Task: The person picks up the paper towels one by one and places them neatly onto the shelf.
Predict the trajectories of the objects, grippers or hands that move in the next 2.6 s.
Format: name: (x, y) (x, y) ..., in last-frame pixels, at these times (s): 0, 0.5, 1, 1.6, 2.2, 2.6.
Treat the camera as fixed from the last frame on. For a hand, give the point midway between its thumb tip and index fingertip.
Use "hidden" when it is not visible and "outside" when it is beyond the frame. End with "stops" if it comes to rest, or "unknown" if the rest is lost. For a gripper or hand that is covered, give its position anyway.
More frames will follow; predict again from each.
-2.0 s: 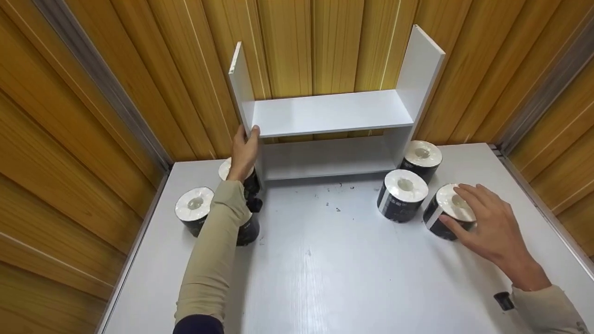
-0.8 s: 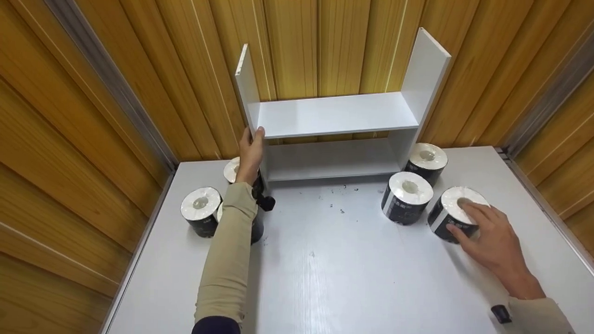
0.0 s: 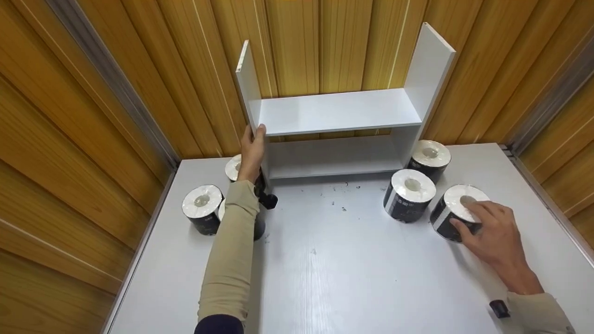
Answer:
black-wrapped paper roll: (459, 212) (462, 210) (468, 203) (471, 195) (471, 185) (465, 177)
right hand: (463, 214) (465, 211) (472, 205) (475, 196) (476, 186) (468, 179)

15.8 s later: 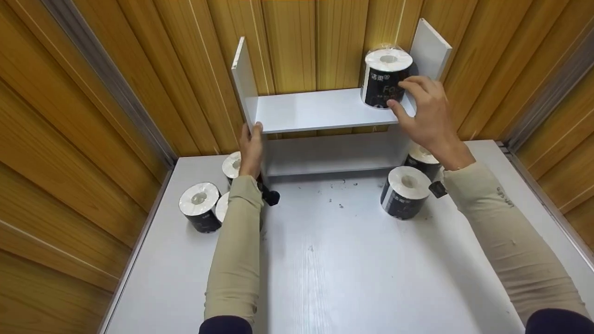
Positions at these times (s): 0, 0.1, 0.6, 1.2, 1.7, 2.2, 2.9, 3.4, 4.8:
right hand: (399, 96) (400, 99) (408, 117) (410, 134) (412, 145) (410, 156) (412, 170) (412, 180) (406, 194)

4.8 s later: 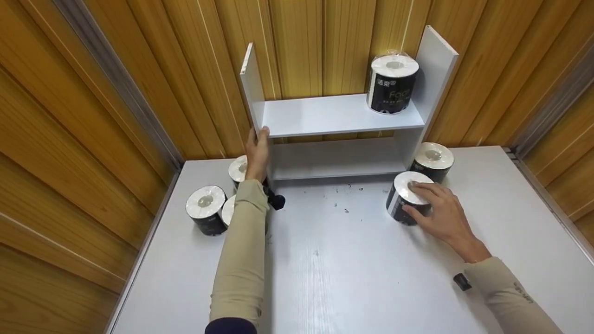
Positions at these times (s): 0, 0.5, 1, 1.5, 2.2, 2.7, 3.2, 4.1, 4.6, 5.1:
black-wrapped paper roll: (410, 198) (411, 198) (411, 197) (409, 195) (405, 186) (402, 182) (402, 175) (403, 165) (399, 158) (395, 152)
right hand: (412, 200) (411, 199) (411, 198) (411, 196) (407, 187) (403, 184) (404, 176) (403, 165) (400, 158) (394, 154)

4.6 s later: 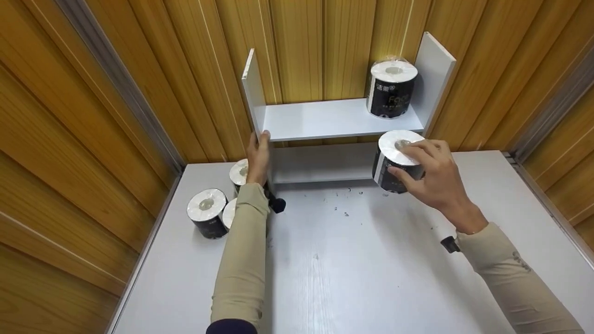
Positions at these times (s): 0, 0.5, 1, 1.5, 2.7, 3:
black-wrapped paper roll: (398, 161) (394, 156) (386, 152) (378, 151) (366, 140) (363, 137)
right hand: (399, 162) (393, 158) (386, 153) (378, 152) (365, 140) (362, 136)

